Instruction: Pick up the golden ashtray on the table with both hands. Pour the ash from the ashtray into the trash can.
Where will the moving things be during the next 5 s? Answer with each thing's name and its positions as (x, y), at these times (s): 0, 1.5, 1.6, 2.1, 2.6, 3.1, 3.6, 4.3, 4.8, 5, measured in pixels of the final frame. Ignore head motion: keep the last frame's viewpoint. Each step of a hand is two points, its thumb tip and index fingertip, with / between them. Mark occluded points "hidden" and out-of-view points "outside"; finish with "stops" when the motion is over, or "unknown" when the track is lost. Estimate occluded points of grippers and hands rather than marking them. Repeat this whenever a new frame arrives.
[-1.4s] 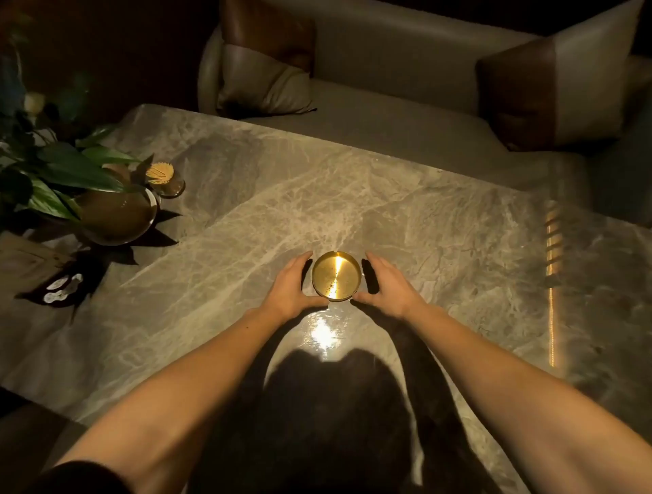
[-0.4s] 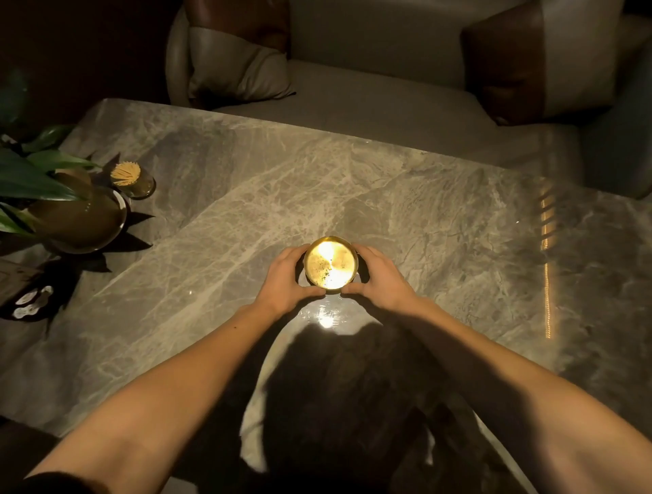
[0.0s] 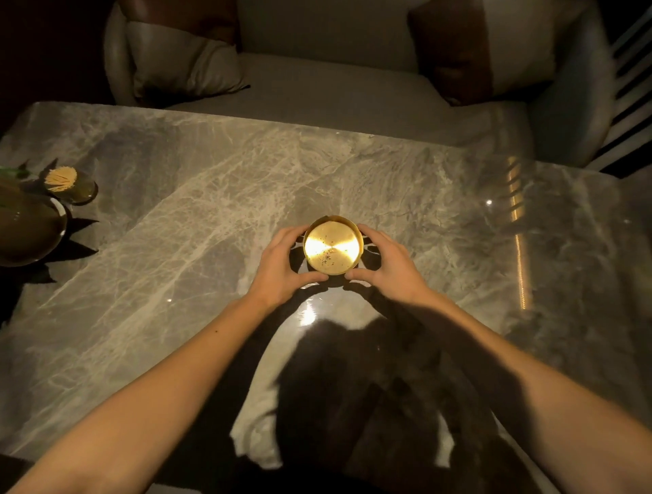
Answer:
golden ashtray: (333, 245) outside outside outside outside outside outside (574, 353) (558, 345) (555, 344)
left hand: (328, 279)/(312, 230) (648, 323)/(626, 257) outside/(637, 260) outside outside outside outside/(640, 345) (565, 349)/(547, 349) (547, 341)/(538, 341) (546, 340)/(538, 340)
right hand: (344, 276)/(353, 227) outside outside outside outside outside outside (589, 353)/(585, 350) (572, 347)/(570, 347) (570, 346)/(567, 345)

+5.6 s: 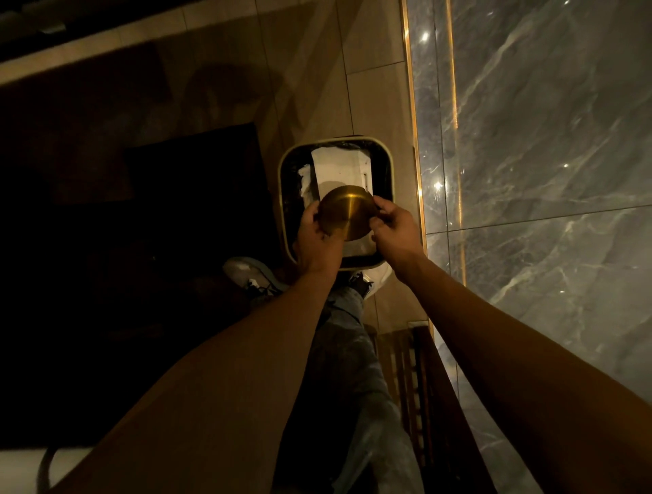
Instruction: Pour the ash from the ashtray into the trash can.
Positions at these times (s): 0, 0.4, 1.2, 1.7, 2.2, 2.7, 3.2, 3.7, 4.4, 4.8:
left hand: (338, 227)/(318, 204) (363, 245)/(321, 195) (370, 252)/(333, 192) (370, 253)/(333, 193) (377, 246)/(343, 196) (379, 249)/(346, 197) (376, 248)/(338, 193) (372, 251)/(339, 198) (373, 247)/(337, 194) (366, 245)/(336, 196)
right hand: (374, 218)/(370, 195) (373, 216)/(362, 203) (366, 215)/(365, 204) (367, 216)/(363, 181) (360, 226)/(351, 189) (364, 216)/(356, 176) (367, 230)/(355, 193) (358, 225)/(351, 186) (359, 226)/(351, 188) (356, 215)/(353, 173)

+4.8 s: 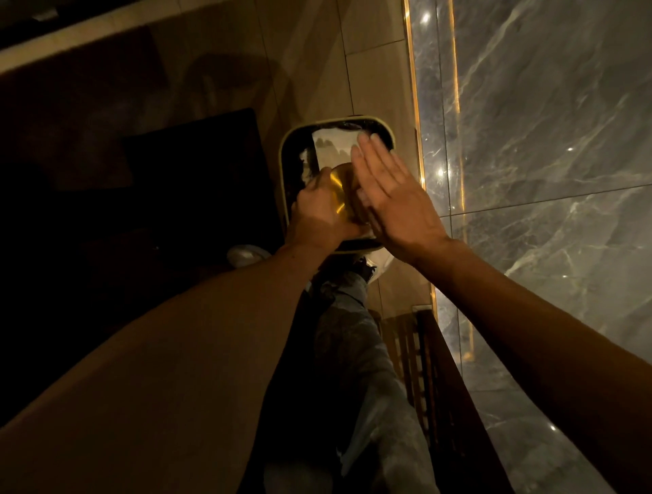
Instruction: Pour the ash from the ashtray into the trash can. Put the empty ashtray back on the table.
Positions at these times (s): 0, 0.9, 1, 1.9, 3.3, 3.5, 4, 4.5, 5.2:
golden ashtray: (345, 194) (349, 181) (352, 179) (402, 189) hidden hidden hidden hidden hidden
left hand: (370, 225)/(338, 176) (371, 215)/(333, 156) (369, 216)/(329, 154) (376, 148)/(389, 168) unknown
right hand: (359, 194)/(356, 150) (361, 193)/(359, 153) (370, 180)/(371, 142) (444, 154)/(429, 165) unknown

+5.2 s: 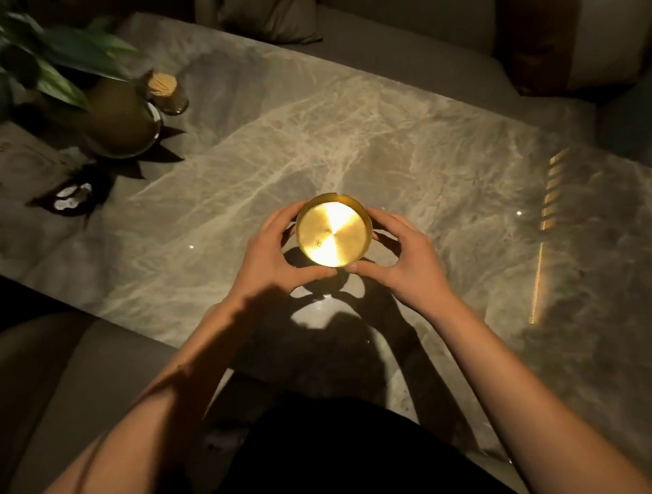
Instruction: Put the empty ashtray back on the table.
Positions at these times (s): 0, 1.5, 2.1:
golden ashtray: (333, 231) (65, 250) (47, 250)
left hand: (336, 273)/(311, 202) (93, 270)/(36, 260) (76, 264)/(17, 261)
right hand: (345, 268)/(360, 208) (92, 259)/(70, 219) (77, 256)/(56, 220)

